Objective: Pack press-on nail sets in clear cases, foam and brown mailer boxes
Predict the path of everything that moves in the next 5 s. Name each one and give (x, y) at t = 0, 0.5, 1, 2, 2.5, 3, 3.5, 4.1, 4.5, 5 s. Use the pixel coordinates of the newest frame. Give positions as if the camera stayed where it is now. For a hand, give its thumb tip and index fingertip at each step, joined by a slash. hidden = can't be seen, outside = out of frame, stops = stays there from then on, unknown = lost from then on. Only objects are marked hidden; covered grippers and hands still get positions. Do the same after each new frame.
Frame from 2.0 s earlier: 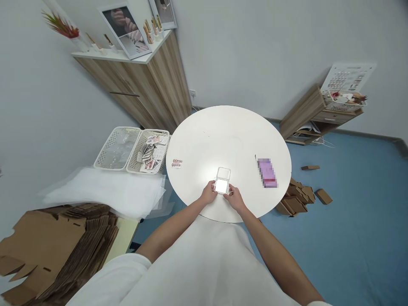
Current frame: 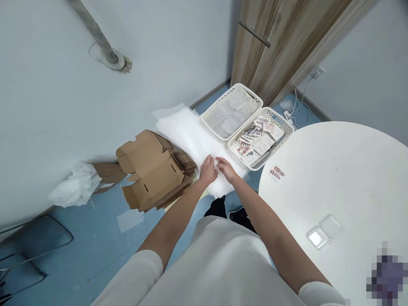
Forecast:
card of pink press-on nails: (277, 173) (277, 173) (277, 173) (277, 173) (277, 173) (277, 173) (277, 173) (275, 176) (302, 209) (319, 237)
white foam sheet: (194, 146) (204, 152) (284, 194) (289, 206) (264, 182) (204, 150) (198, 147) stops
left hand: (215, 171)/(215, 158) (239, 197)/(240, 182) (269, 207)/(262, 194) (273, 207)/(273, 199) (244, 188)/(244, 185) (214, 164)/(204, 158) (261, 177)/(266, 162) (265, 179)/(273, 166) (289, 206)/(302, 195) (304, 236)/(316, 226)
right hand: (217, 165)/(216, 158) (240, 163)/(245, 155) (317, 228)/(312, 222) (304, 249)/(300, 237) (277, 228)/(278, 214) (268, 205)/(269, 194) (274, 186)/(287, 177) (274, 184)/(282, 175) (298, 216)/(311, 207) (315, 247)/(327, 237)

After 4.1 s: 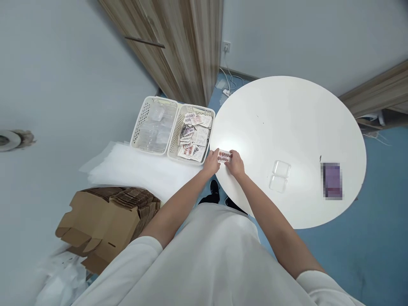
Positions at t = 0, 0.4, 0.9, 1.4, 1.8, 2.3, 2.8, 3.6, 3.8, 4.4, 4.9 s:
clear plastic hinged case: (279, 176) (279, 176) (279, 176) (279, 176) (276, 179) (282, 189) (270, 194) (225, 158) (222, 153) stops
card of pink press-on nails: (224, 156) (253, 171) (277, 183) (276, 182) (275, 185) (280, 195) (270, 195) (231, 161) (222, 153) stops
left hand: (219, 164)/(219, 150) (245, 174)/(249, 160) (270, 189)/(274, 176) (271, 189)/(270, 179) (270, 186)/(267, 179) (275, 198)/(269, 188) (264, 197)/(260, 190) (222, 164)/(217, 157) (221, 161)/(216, 153) (187, 191)/(182, 185) (182, 195)/(173, 191)
right hand: (227, 163)/(229, 152) (255, 178)/(260, 164) (281, 192)/(285, 178) (281, 189)/(285, 176) (287, 188)/(284, 180) (296, 190)/(291, 183) (282, 194)/(279, 183) (230, 167)/(232, 158) (226, 162)/(228, 152) (193, 182)/(188, 178) (180, 186)/(177, 178)

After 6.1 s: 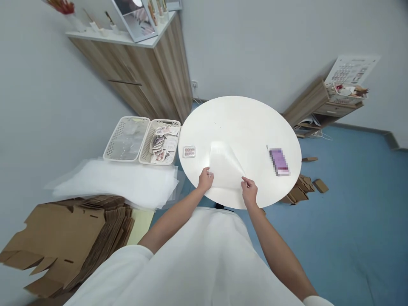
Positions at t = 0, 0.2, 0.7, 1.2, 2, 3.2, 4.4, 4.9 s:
clear plastic hinged case: (189, 152) (189, 152) (189, 152) (189, 152) (191, 153) (231, 179) (229, 187) hidden
card of pink press-on nails: (189, 152) (189, 152) (189, 152) (189, 152) hidden (231, 179) hidden hidden
white foam sheet: (225, 168) (234, 170) (230, 166) (232, 168) (231, 172) stops
left hand: (213, 177)/(209, 169) (218, 179)/(214, 170) (221, 181)/(222, 172) (222, 183)/(223, 176) (188, 161)/(185, 154) (226, 187)/(226, 180) (224, 192)/(228, 186) (226, 178)/(227, 179)
right hand: (243, 182)/(242, 178) (249, 187)/(247, 182) (243, 184)/(239, 178) (243, 178)/(243, 174) (194, 162)/(196, 155) (237, 189)/(235, 181) (237, 194)/(232, 190) (239, 178)/(236, 178)

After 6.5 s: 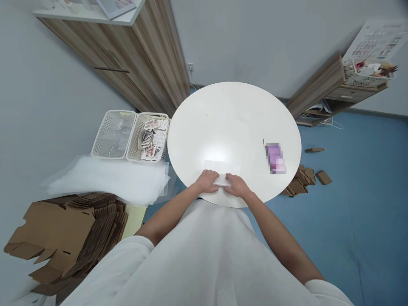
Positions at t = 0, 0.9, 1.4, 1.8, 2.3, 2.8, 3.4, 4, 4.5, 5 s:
white foam sheet: (221, 175) (221, 176) (223, 176) (217, 170) (217, 171) (218, 172) (224, 171) (222, 171) (222, 173) (221, 166)
left hand: (216, 187)/(219, 179) (217, 190)/(220, 181) (218, 187)/(220, 179) (218, 187)/(221, 175) (209, 185)/(200, 172) (210, 175)/(203, 173) (223, 189)/(225, 183) (217, 182)/(222, 175) (218, 188)/(224, 177) (220, 170)/(216, 165)
right hand: (226, 188)/(226, 181) (233, 184)/(235, 179) (235, 182)/(238, 180) (224, 180)/(223, 176) (225, 183)/(224, 176) (224, 183)/(224, 175) (227, 179)/(225, 176) (226, 181)/(223, 172) (228, 187)/(222, 177) (227, 165)/(227, 170)

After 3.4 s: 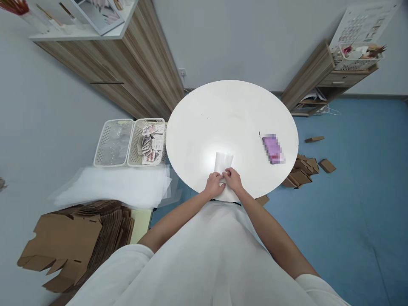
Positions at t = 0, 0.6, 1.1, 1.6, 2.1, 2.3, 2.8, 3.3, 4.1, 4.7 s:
white foam sheet: (223, 167) (222, 166) (221, 169) (220, 162) (220, 160) (220, 159) (194, 154) (174, 143) stops
left hand: (224, 185)/(226, 179) (218, 178)/(222, 170) (219, 184)/(224, 173) (219, 166)/(215, 161) (216, 164)/(210, 161) (217, 165)/(213, 161) (192, 160)/(188, 157) (175, 156)/(169, 147) (168, 183)/(167, 177) (145, 204)/(143, 199)
right hand: (227, 174)/(225, 171) (226, 176)/(223, 168) (229, 182)/(222, 173) (226, 160)/(226, 166) (227, 164)/(229, 159) (226, 163)/(228, 160) (200, 159)/(201, 155) (182, 149)/(184, 144) (191, 164)/(192, 161) (154, 181)/(159, 183)

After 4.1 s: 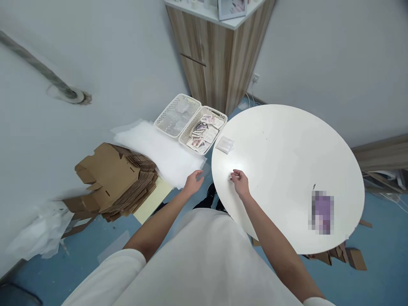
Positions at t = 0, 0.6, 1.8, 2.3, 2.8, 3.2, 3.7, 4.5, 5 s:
flat brown mailer box: (107, 175) (107, 175) (96, 174) (78, 173) (70, 171) (86, 176) (127, 148) (268, 188) (272, 191)
left hand: (203, 178)/(203, 171) (178, 185)/(177, 178) (120, 183)/(126, 184) (99, 188)/(104, 184) (96, 193)/(84, 186) (70, 198)/(61, 196) (104, 176)/(105, 172) (237, 182)/(238, 171) (247, 190)/(245, 176)
right hand: (233, 175)/(233, 171) (198, 172)/(198, 174) (121, 162)/(127, 155) (94, 171)/(102, 165) (94, 162)/(96, 155) (99, 160)/(102, 157) (152, 146)/(157, 142) (296, 216)/(290, 213) (285, 218)/(294, 210)

